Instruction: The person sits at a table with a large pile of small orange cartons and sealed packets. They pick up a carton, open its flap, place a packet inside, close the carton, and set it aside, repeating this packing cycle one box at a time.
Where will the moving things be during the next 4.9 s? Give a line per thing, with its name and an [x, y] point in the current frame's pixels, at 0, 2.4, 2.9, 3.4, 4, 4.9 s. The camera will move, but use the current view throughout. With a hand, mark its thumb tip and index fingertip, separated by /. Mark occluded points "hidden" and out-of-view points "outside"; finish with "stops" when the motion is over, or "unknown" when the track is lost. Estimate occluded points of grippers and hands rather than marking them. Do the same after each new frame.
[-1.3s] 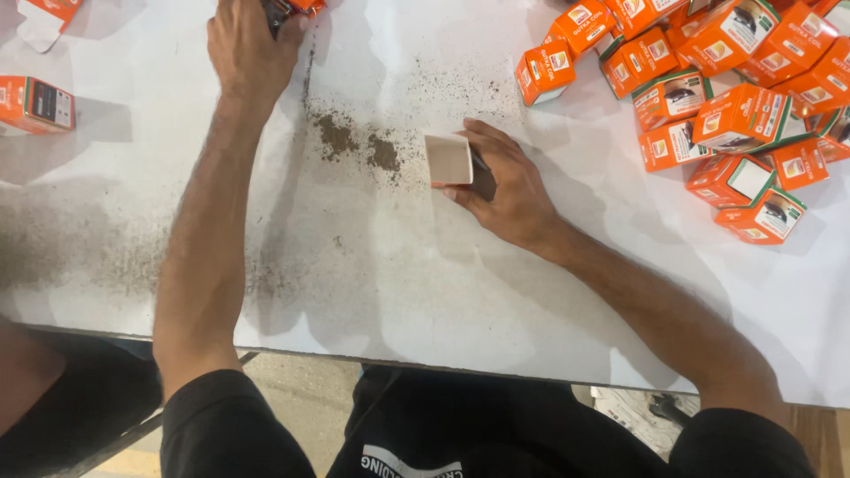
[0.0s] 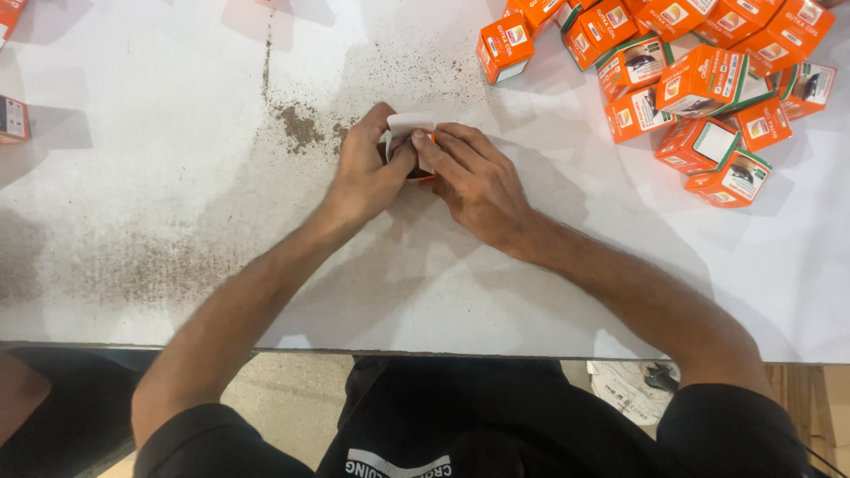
small orange carton: [413, 150] [444, 15] stops
small orange carton: hidden [414, 129] [447, 157] [413, 146] [408, 143] [476, 55]
sealed orange packet: hidden hidden [419, 135] [404, 143] [407, 148] hidden
right hand: [428, 184]/[420, 137] [419, 161]/[430, 103] [426, 180]/[429, 128] [425, 179]/[431, 122] [420, 176]/[421, 145] [444, 103]/[452, 52]

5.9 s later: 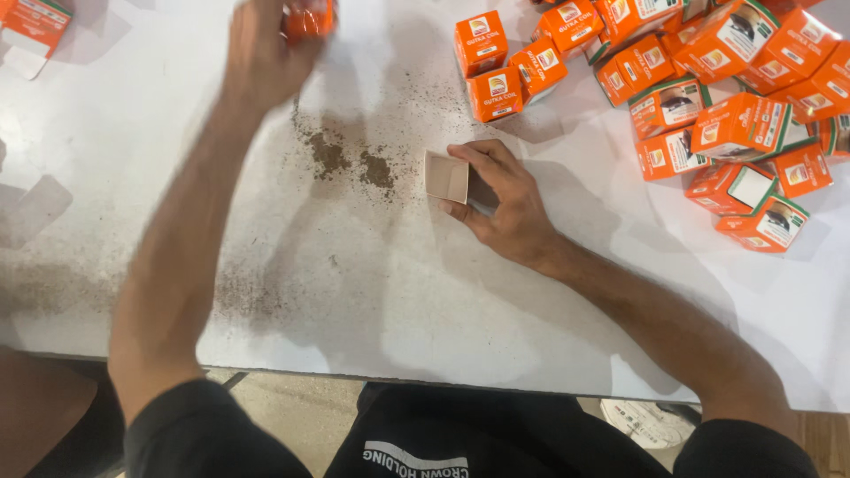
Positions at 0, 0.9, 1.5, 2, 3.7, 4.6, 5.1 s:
small orange carton: [453, 177] [441, 180] [433, 181] [444, 188] [584, 68] stops
small orange carton: hidden hidden hidden hidden [421, 150] [448, 179] [438, 179]
sealed orange packet: [307, 20] [438, 172] [428, 183] hidden hidden hidden hidden
sealed orange packet: hidden hidden hidden hidden [211, 7] [449, 183] [435, 174]
left hand: [334, 30]/outside [428, 179]/[418, 166] [415, 175]/[439, 160] [436, 213]/[445, 181] [200, 24]/[206, 2] [435, 184]/[430, 167] [435, 183]/[438, 170]
right hand: [444, 205]/[453, 147] [446, 213]/[456, 149] [452, 204]/[438, 161] [454, 207]/[464, 185] [430, 179]/[437, 124] [457, 223]/[460, 163] [455, 215]/[453, 164]

